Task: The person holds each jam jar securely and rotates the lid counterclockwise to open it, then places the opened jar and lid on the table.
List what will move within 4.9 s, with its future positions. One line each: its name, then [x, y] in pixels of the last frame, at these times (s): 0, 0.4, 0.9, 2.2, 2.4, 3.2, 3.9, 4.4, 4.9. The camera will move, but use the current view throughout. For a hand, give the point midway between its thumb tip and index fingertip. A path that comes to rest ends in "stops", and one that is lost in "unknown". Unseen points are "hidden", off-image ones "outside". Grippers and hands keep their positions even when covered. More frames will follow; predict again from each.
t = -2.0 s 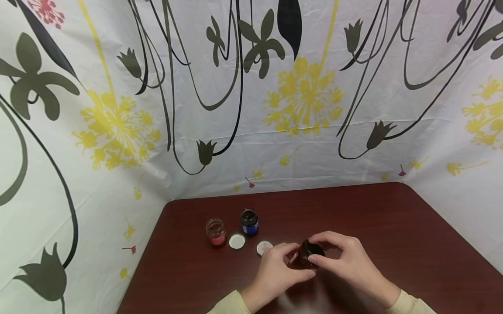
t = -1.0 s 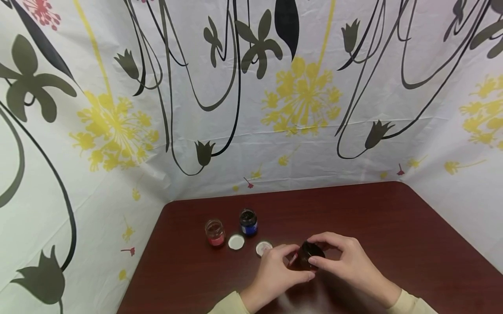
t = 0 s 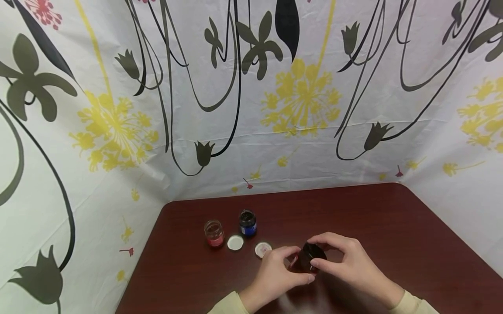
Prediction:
dark jam jar with red label: [302, 261] [304, 259] [302, 256] [295, 239] [293, 237] [286, 225] [279, 222] stops
black jar lid with white inside: [314, 255] [316, 252] [319, 250] [323, 250] [324, 251] [323, 257] [321, 261] stops
left hand: [316, 265] [315, 264] [311, 260] [301, 242] [299, 239] [292, 227] [287, 223] stops
right hand: [316, 252] [318, 249] [320, 248] [326, 253] [327, 253] [327, 259] [324, 262] stops

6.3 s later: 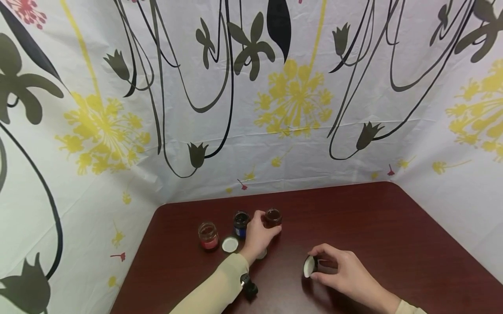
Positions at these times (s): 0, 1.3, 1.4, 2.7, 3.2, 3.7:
black jar lid with white inside: [310, 266] [303, 260] [302, 260] [299, 250] [297, 248] [295, 246]
left hand: [279, 221] [273, 231] [271, 232] [267, 251] [267, 258] [267, 263]
right hand: [316, 266] [309, 260] [309, 259] [304, 249] [303, 246] [300, 244]

